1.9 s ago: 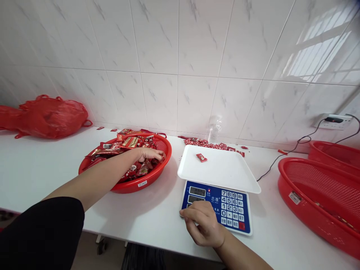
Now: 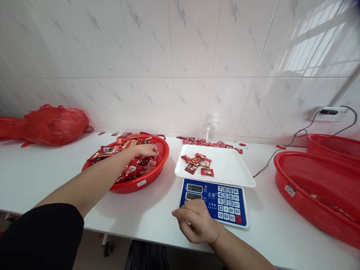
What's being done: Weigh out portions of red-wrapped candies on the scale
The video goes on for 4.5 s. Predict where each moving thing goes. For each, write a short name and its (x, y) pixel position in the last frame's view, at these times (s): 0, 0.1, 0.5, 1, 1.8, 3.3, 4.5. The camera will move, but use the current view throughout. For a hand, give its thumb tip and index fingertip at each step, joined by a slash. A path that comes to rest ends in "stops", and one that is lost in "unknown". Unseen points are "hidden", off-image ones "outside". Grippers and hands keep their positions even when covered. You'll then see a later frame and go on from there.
pink and white candy packet: hidden hidden (154, 154) (168, 125) (171, 140) (189, 156) (187, 158)
right hand: (182, 218)/(172, 216) (181, 219)/(171, 218) (188, 206)/(179, 205) (190, 164)/(192, 148) (208, 152)/(208, 150) (196, 157)/(195, 150) (196, 153)/(193, 149)

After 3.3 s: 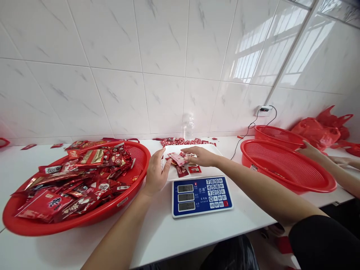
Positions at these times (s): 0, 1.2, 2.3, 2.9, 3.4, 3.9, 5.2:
dark red snack packet with white lettering: hidden (180, 161) (175, 157) (176, 160) (192, 168) (211, 165) (187, 158)
red and orange snack packet: hidden hidden hidden hidden hidden (136, 134) (201, 170)
left hand: (170, 161)/(165, 149) (180, 167)/(180, 160) (174, 162)/(172, 157) (176, 166)/(179, 163) (102, 170)/(100, 166) (136, 129)/(133, 131) (186, 149)/(195, 148)
right hand: (184, 158)/(181, 151) (186, 154)/(182, 151) (194, 160)/(189, 159) (177, 163)/(177, 162) (193, 165)/(194, 168) (213, 163)/(212, 167) (198, 155)/(195, 147)

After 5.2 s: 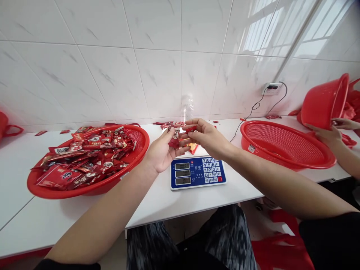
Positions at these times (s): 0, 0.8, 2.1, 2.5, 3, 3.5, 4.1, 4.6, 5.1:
pink and white candy packet: (167, 139) (167, 139) (167, 139) (167, 139) (167, 139) (171, 136) (172, 129) (181, 132) (181, 132)
dark red snack packet with white lettering: (177, 137) (149, 140) (157, 146) (152, 146) stops
red and orange snack packet: (193, 148) (193, 148) hidden (187, 148) (183, 143) (184, 147) stops
left hand: (176, 128)/(185, 127) (152, 138)/(152, 132) (158, 142)/(157, 137) (154, 141)/(150, 134) (154, 142)/(150, 136) (154, 142)/(150, 136) (153, 143)/(150, 135) (155, 143)/(152, 136) (157, 143)/(153, 136)
right hand: (187, 134)/(184, 126) (184, 144)/(176, 144) (160, 142)/(157, 144) (176, 141)/(177, 134) (189, 147)/(181, 141) (180, 141)/(177, 138) (181, 132)/(182, 129) (192, 129)/(187, 129) (188, 129)/(184, 128)

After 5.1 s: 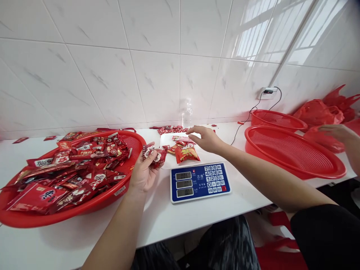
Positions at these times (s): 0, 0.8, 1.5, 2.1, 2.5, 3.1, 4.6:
pink and white candy packet: (183, 140) (183, 140) (183, 140) (183, 139) (188, 131) (197, 119) hidden
dark red snack packet with white lettering: (154, 155) (153, 155) (153, 155) (152, 156) (153, 157) (153, 157) (191, 154)
red and orange snack packet: (187, 154) (185, 150) (277, 156) stops
handful of small red candies: (172, 149) (172, 149) (172, 149) (169, 143) (174, 140) (203, 115) hidden
left hand: (157, 152)/(153, 144) (156, 152)/(152, 144) (156, 152)/(151, 143) (156, 153)/(150, 143) (156, 153)/(151, 144) (156, 154)/(151, 144) (180, 141)/(179, 129)
right hand: (190, 136)/(186, 135) (188, 155)/(181, 149) (220, 140)/(220, 130) (162, 150)/(167, 140) (172, 144)/(171, 138) (200, 118)/(200, 119) (205, 201)/(198, 200)

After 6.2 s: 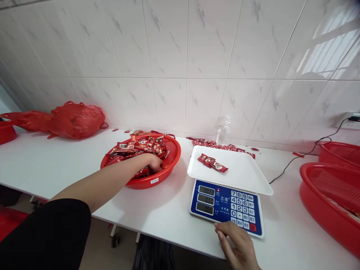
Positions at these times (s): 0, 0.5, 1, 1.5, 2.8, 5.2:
handful of red and orange candies: hidden hidden hidden (174, 144) (211, 165) (207, 159)
left hand: (160, 173)/(159, 171) (160, 176)/(168, 171) (163, 172)/(166, 168) (177, 149)/(175, 148) (210, 157)/(211, 151) unknown
right hand: (220, 234)/(215, 229) (219, 233)/(214, 228) (220, 231)/(215, 227) (221, 231)/(215, 227) (222, 226)/(215, 222) (220, 226)/(215, 222)

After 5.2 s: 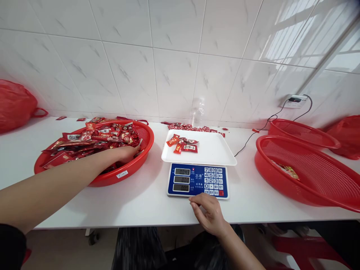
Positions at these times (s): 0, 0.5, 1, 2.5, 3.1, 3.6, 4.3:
small orange-red candy: hidden hidden hidden (157, 135) hidden hidden (176, 136)

